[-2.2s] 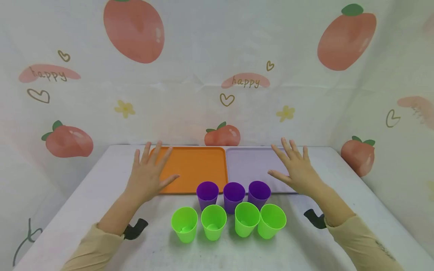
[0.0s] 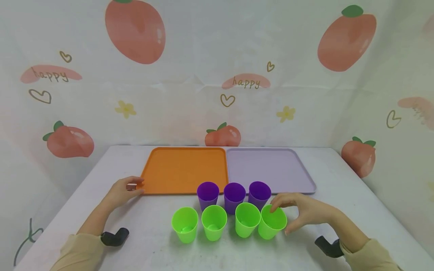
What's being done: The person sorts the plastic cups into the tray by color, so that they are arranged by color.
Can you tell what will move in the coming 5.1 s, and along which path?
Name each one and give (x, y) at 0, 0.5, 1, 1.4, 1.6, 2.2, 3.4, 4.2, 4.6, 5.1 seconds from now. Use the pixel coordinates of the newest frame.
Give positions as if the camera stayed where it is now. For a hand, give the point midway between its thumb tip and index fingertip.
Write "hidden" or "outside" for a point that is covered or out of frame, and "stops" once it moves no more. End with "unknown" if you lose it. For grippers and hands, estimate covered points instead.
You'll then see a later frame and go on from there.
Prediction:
green plastic cup: (272, 221) (272, 222) (274, 220) (277, 214) (278, 209) (265, 183) (215, 158) (183, 158) (174, 159) (165, 163)
right hand: (278, 224) (282, 227) (285, 223) (290, 218) (292, 213) (279, 187) (221, 159) (189, 159) (178, 160) (168, 164)

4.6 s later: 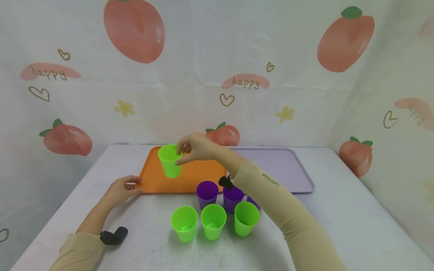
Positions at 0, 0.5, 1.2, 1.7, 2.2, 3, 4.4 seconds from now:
green plastic cup: (171, 160) (162, 164) (152, 169) (154, 170) (160, 176) stops
right hand: (175, 161) (165, 165) (152, 171) (155, 171) (160, 174) (159, 165) (238, 196)

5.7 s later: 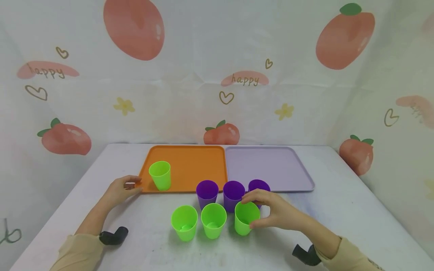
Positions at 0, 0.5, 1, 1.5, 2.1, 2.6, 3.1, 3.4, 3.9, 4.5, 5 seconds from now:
green plastic cup: (246, 218) (247, 218) (246, 216) (247, 209) (246, 202) (246, 191) (242, 184) (241, 179) (235, 168) (223, 162) (216, 158)
right hand: (244, 218) (244, 218) (245, 215) (245, 207) (244, 200) (246, 189) (243, 181) (240, 175) (234, 164) (222, 157) (214, 153)

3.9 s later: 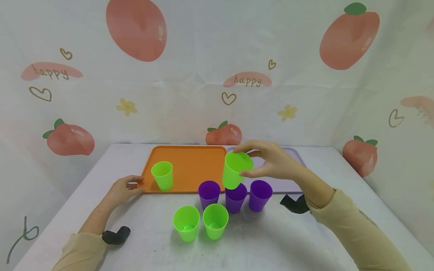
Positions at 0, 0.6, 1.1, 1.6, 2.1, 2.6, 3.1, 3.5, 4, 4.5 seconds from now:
green plastic cup: (237, 169) (226, 163) (218, 159) (209, 157) (202, 156) (195, 156) (191, 156) (187, 160) (185, 166) (185, 169)
right hand: (236, 165) (224, 158) (216, 154) (206, 152) (197, 151) (189, 150) (184, 151) (180, 156) (176, 163) (177, 167)

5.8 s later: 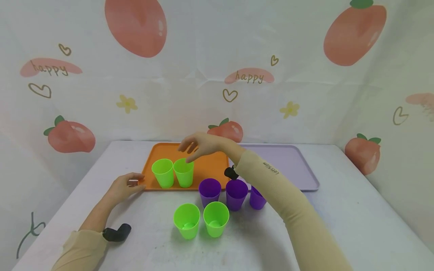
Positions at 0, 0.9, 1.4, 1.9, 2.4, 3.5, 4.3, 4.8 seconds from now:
right hand: (180, 158) (207, 165) (218, 182) (220, 198) (219, 211) (215, 218) (215, 217) (216, 214)

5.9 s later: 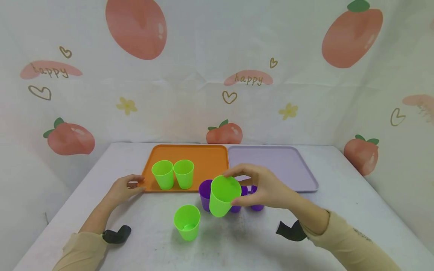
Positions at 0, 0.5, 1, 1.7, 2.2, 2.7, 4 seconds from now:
green plastic cup: (224, 196) (228, 184) (232, 170) (231, 157) (225, 153) (219, 152) (209, 156)
right hand: (226, 191) (232, 179) (236, 165) (233, 150) (224, 145) (218, 144) (207, 149)

